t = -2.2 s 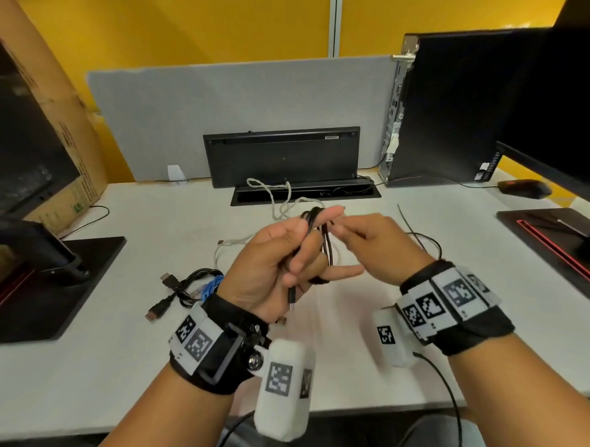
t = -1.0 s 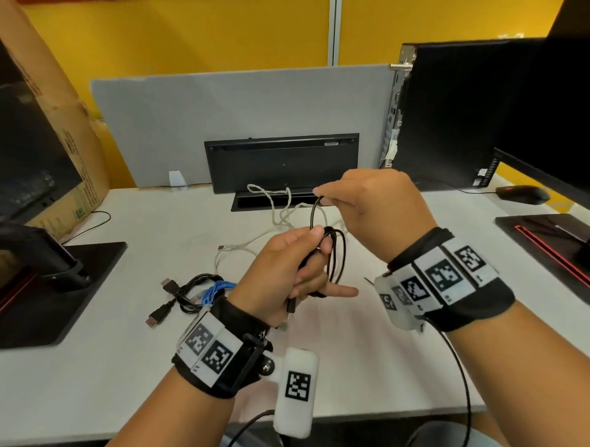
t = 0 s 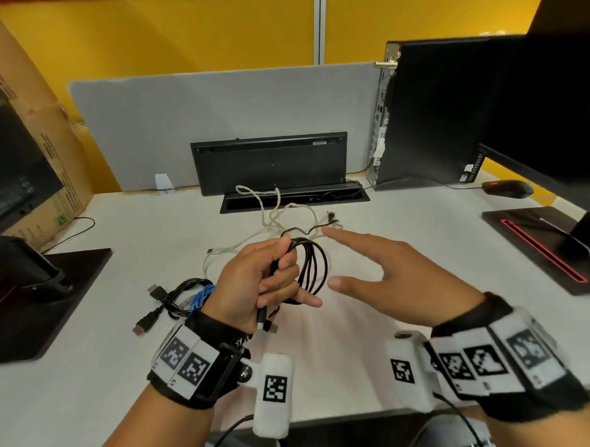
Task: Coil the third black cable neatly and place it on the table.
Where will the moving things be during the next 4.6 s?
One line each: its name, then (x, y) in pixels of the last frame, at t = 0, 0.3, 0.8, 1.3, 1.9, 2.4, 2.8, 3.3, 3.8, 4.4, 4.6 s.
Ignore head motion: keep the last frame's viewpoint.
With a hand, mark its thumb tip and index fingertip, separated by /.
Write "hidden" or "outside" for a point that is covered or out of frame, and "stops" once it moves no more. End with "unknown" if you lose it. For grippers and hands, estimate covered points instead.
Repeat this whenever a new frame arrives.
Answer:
black USB cable: (304, 263) (335, 281) (334, 279) (330, 270) (312, 255) (303, 240) (292, 231) (282, 225) (279, 218) (294, 205) (292, 204)
left hand: (293, 238)/(287, 267) (328, 248)/(318, 280) (334, 249)/(323, 281) (319, 226)/(322, 260) (295, 210)/(305, 239) (285, 199)/(289, 229) (281, 188)/(283, 219) (270, 182)/(272, 212) (261, 177)/(267, 207) (266, 165)/(277, 192) (263, 166)/(275, 191)
right hand: (325, 278)/(316, 224) (334, 260)/(316, 247) (344, 257)/(320, 254) (318, 262)/(330, 248) (318, 228)/(307, 249) (316, 216)/(306, 230) (318, 205)/(313, 215) (313, 194)/(314, 203) (328, 180)/(323, 189) (303, 194)/(290, 193) (302, 194)/(291, 185)

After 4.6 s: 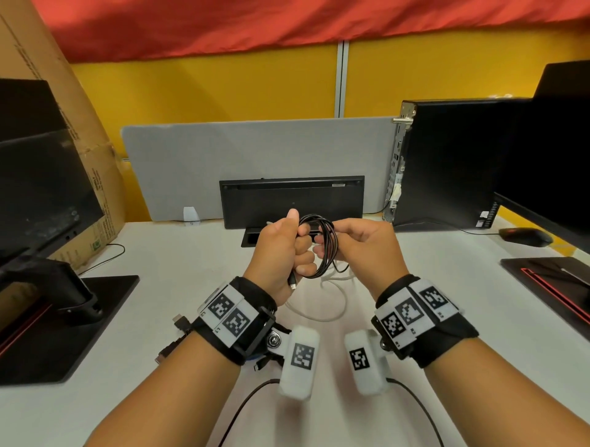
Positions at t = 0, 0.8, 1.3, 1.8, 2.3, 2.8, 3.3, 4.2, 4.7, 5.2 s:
black USB cable: (318, 245) (321, 243) (324, 242) (311, 229) (304, 224) (304, 219) (311, 215) (329, 204) (328, 202) (306, 202)
left hand: (293, 210)/(304, 234) (302, 211)/(311, 234) (306, 211)/(314, 234) (293, 195)/(299, 219) (288, 191)/(293, 213) (285, 189)/(292, 209) (289, 182)/(299, 202) (308, 187)/(320, 202) (311, 191)/(319, 203) (289, 191)/(298, 199)
right hand: (328, 236)/(318, 228) (324, 235)/(316, 237) (321, 248)/(315, 229) (339, 218)/(334, 231) (341, 210)/(332, 221) (345, 208)/(330, 215) (339, 213)/(332, 212) (339, 201)/(344, 176) (329, 210)/(319, 188) (335, 211)/(334, 217)

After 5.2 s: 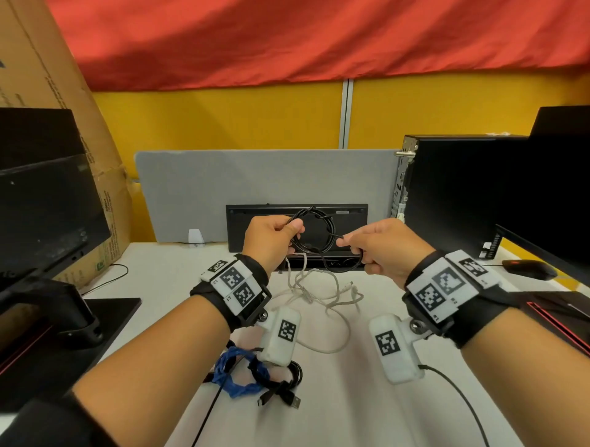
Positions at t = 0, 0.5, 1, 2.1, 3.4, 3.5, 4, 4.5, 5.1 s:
black USB cable: (313, 231) (307, 234) (309, 237) (330, 235) (321, 236) (317, 237) (316, 236) (313, 233) (320, 230)
left hand: (296, 220)/(305, 229) (292, 227)/(296, 233) (295, 236)/(297, 245) (318, 241)/(321, 246) (307, 237)/(309, 246) (304, 237)/(308, 244) (304, 234)/(308, 241) (302, 234)/(303, 243) (308, 233)/(306, 237)
right hand: (342, 241)/(340, 248) (352, 238)/(350, 253) (363, 244)/(364, 252) (336, 251)/(331, 244) (329, 258)/(346, 242) (332, 255)/(340, 250) (334, 253)/(331, 262) (334, 239)/(332, 247) (323, 275)/(327, 281)

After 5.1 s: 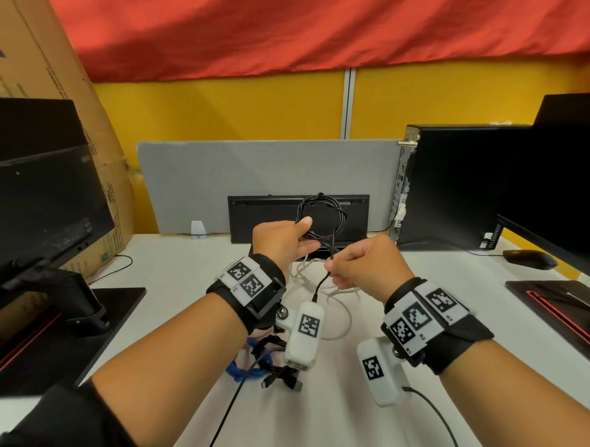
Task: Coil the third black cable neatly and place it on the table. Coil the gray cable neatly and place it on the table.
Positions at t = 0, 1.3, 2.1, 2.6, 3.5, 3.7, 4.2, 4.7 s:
black USB cable: (322, 219) (343, 226) (334, 231) (331, 241) (301, 262) (296, 285) (288, 314) (286, 318)
gray cable: (302, 275) (302, 275) (302, 275) (302, 275) (302, 275) (302, 275) (302, 275) (297, 250)
left hand: (310, 222)/(308, 226) (324, 231)/(334, 235) (315, 228)/(322, 230) (311, 243)/(316, 246) (285, 263)/(287, 263) (282, 278)/(282, 278) (275, 300)/(275, 299) (300, 253)/(299, 253)
right hand: (325, 263)/(329, 268) (344, 231)/(348, 207) (339, 252)/(335, 243) (330, 263)/(342, 256) (330, 293)/(323, 276) (329, 284)/(324, 280) (322, 288)/(324, 284) (320, 260)/(326, 262)

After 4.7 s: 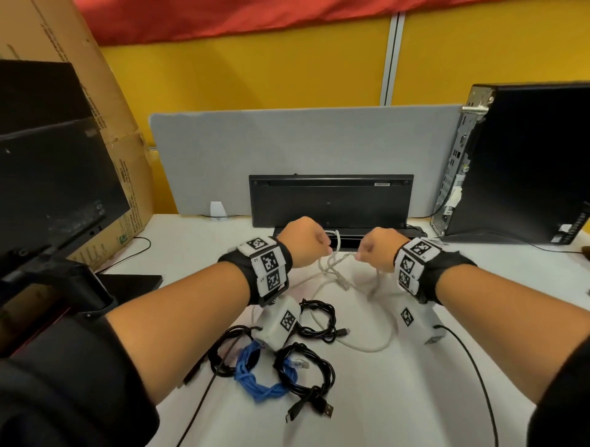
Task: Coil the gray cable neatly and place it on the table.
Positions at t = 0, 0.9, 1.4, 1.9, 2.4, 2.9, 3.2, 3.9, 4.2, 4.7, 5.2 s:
gray cable: (336, 260) (381, 94) (385, 120) (359, 180) (311, 212) (189, 200) (166, 188) outside outside outside outside
left hand: (331, 247)/(330, 247) (306, 150)/(296, 166) (250, 157)/(245, 174) (239, 169)/(233, 193) (272, 171)/(264, 196) (239, 196)/(231, 217) (220, 208)/(215, 227) (156, 175)/(184, 167) (147, 172)/(167, 179) (172, 193)/(169, 192) (189, 195)/(186, 138)
right hand: (355, 254)/(361, 255) (452, 109)/(444, 118) (510, 139)/(508, 151) (470, 181)/(472, 193) (292, 177)/(297, 150) (276, 183)/(283, 192) (284, 171)/(305, 184) (221, 238)/(243, 242) (214, 237)/(241, 254) (246, 213)/(266, 228) (210, 220)/(229, 223)

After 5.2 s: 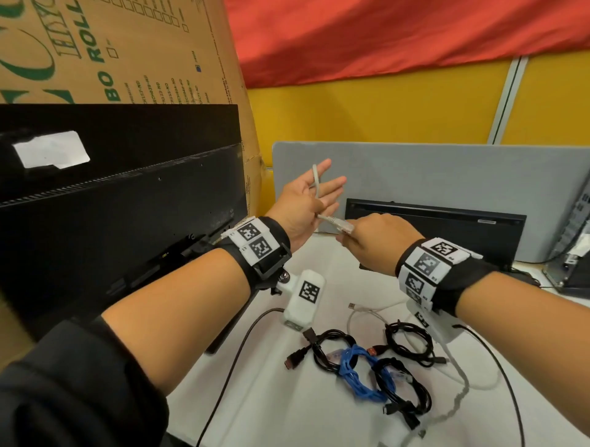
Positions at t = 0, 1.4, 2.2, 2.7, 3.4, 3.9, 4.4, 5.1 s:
gray cable: (332, 217) (352, 215) (351, 189) (395, 213) (499, 247) (455, 236) (465, 255) (523, 260)
left hand: (327, 210)/(329, 165) (351, 217)/(333, 224) (356, 177)/(355, 163) (396, 212)/(400, 175) (516, 236)/(479, 247) (467, 207)/(483, 209) (461, 261)/(504, 237) (506, 234)/(517, 272)
right hand: (338, 232)/(349, 237) (405, 197)/(380, 194) (377, 224)/(369, 221) (422, 243)/(427, 253) (531, 217)/(550, 213) (470, 273)/(462, 255) (491, 290)/(480, 299) (545, 209)/(515, 218)

